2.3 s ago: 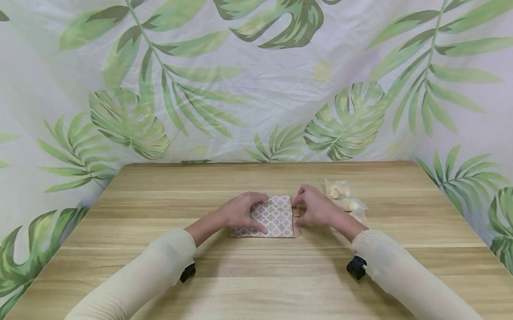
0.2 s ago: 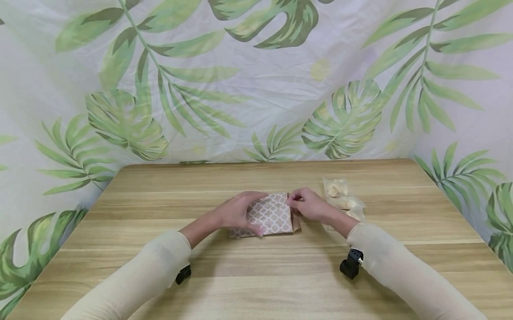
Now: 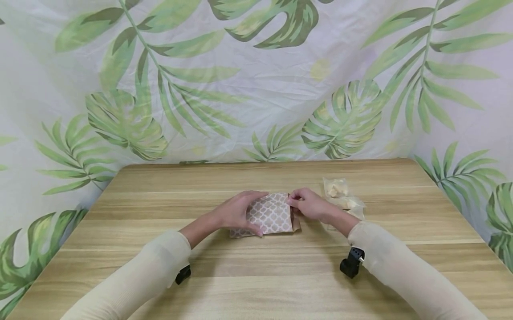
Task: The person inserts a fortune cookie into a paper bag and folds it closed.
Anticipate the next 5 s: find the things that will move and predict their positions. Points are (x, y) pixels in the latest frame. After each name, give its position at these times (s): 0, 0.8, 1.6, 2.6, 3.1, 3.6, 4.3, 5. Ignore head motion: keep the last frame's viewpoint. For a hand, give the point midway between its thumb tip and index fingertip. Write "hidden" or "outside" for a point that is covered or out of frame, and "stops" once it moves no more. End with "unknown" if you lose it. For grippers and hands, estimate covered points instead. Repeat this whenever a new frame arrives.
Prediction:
right hand: (279, 204) (279, 208) (282, 209) (306, 193) (322, 191) (330, 196) stops

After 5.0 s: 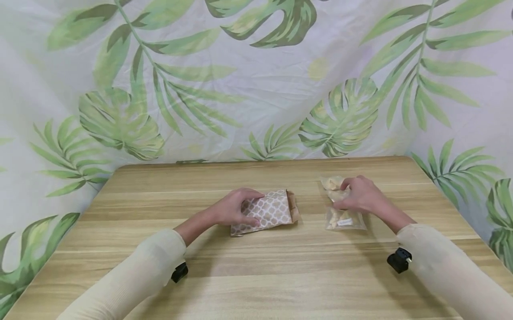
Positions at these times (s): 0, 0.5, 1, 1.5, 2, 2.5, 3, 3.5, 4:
wrapped fortune cookie: (341, 198) (339, 198) (328, 201) (318, 203) (313, 202) (307, 202) (302, 204) (299, 204) (295, 208)
right hand: (326, 198) (326, 200) (316, 197) (307, 199) (303, 202) (298, 201) (295, 203) (293, 203) (290, 205)

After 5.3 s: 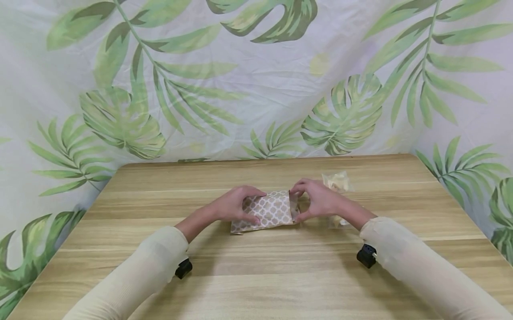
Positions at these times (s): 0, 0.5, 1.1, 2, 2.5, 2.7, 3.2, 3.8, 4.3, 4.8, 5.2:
wrapped fortune cookie: (336, 181) (336, 181) (336, 181) (336, 181) (336, 181) (336, 181) (335, 184) (331, 185) (331, 184) (326, 185) (313, 192)
right hand: (283, 206) (285, 205) (281, 205) (290, 195) (312, 187) (318, 186) (326, 185) (320, 184) (323, 183) (318, 184) (306, 190)

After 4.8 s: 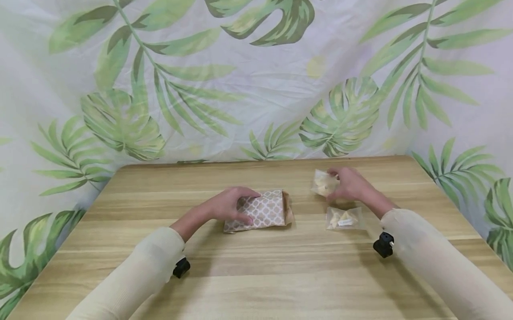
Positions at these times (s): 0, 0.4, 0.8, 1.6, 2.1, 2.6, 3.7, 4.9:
wrapped fortune cookie: (325, 185) (311, 191) (305, 194) (298, 202) (293, 203) (292, 202) (289, 204) (286, 205)
right hand: (316, 185) (305, 191) (299, 193) (293, 199) (287, 197) (286, 196) (279, 201) (281, 201)

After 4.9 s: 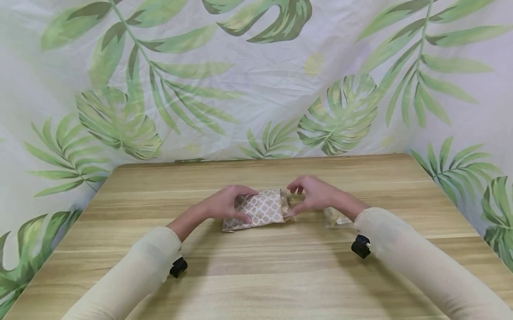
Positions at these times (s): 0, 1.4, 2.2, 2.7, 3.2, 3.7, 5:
right hand: (279, 200) (270, 204) (272, 205) (278, 200) (285, 195) (302, 200) (321, 194)

